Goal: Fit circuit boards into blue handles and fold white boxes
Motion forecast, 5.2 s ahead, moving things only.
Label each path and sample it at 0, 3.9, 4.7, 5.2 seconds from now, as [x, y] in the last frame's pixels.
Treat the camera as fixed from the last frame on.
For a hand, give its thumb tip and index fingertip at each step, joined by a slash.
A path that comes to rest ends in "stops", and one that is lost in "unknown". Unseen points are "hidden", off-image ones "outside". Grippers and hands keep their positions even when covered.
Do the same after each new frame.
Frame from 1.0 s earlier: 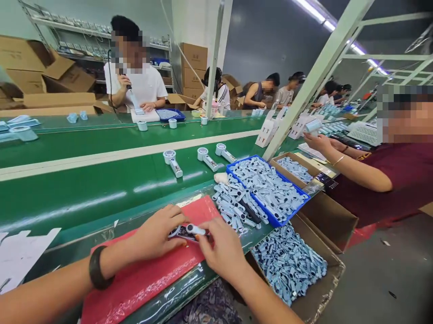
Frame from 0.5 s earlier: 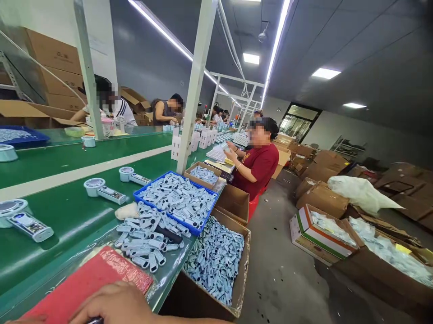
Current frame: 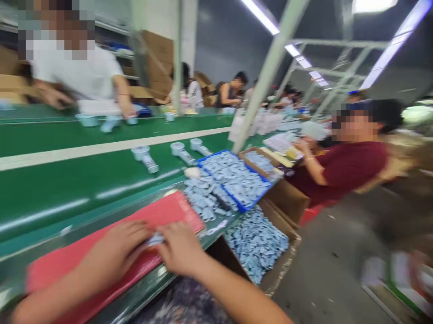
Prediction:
light blue magnifier handle body: [149, 243] [144, 229] [128, 246] [128, 179]
small blue cover with hole: [156, 238] [151, 241] [156, 249] hidden
right hand: [152, 254]/[153, 239] [150, 257]/[150, 247] [154, 258]/[150, 247] [206, 214]/[205, 206]

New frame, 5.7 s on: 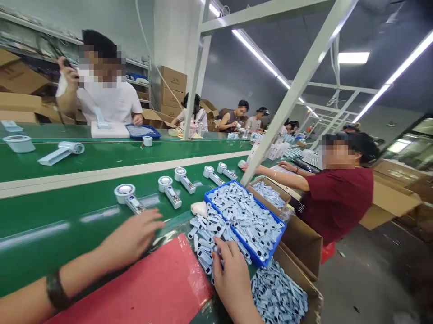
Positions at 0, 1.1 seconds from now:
left hand: [160, 242]/[172, 240] [193, 239]/[195, 232]
right hand: [219, 254]/[214, 242] [234, 236]/[234, 239]

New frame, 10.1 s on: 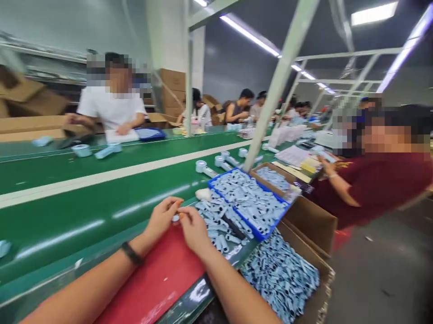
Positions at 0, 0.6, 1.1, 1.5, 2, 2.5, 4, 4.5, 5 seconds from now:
light blue magnifier handle body: hidden outside outside [146, 277] [122, 278] [135, 280] [150, 191] [161, 185] [161, 185]
small blue cover with hole: [176, 218] [176, 272] [169, 272] [171, 258] [151, 271] [155, 278] hidden hidden hidden
small blue cover with hole: hidden hidden hidden hidden hidden hidden [203, 239] [165, 267] [182, 247]
left hand: [178, 202]/[179, 203] outside/[3, 241] outside [151, 282]/[151, 263] [147, 274]/[151, 270] [144, 282]/[147, 286] [139, 190]/[157, 184] unknown
right hand: [179, 215]/[173, 212] [178, 275]/[176, 273] [175, 271]/[169, 273] [179, 263]/[174, 260] [157, 273]/[154, 271] [158, 279]/[154, 266] [206, 240]/[204, 236] [172, 267]/[162, 264] [183, 252]/[179, 248]

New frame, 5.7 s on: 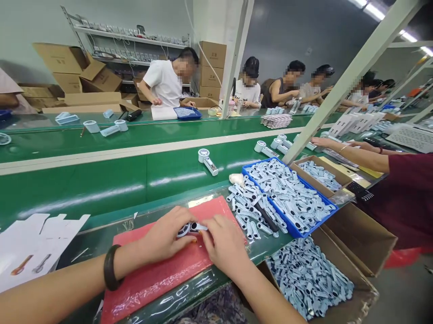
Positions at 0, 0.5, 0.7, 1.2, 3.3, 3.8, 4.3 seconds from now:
light blue magnifier handle body: [184, 230] [188, 236] [189, 247] [195, 250] [202, 155] stops
light blue magnifier handle body: hidden hidden hidden outside hidden hidden [211, 226]
small blue cover with hole: [198, 227] [198, 236] [198, 243] [201, 246] hidden hidden hidden
small blue cover with hole: hidden hidden hidden hidden [209, 231] [222, 225] [237, 217]
left hand: [195, 234]/[197, 227] [193, 235]/[196, 236] [192, 249]/[197, 246] [191, 248]/[200, 241] unknown
right hand: [205, 231]/[201, 227] [203, 237]/[197, 233] [203, 253]/[201, 249] [203, 252]/[198, 230] [204, 239]/[204, 228] [205, 229]/[211, 227] [238, 226]/[234, 217]

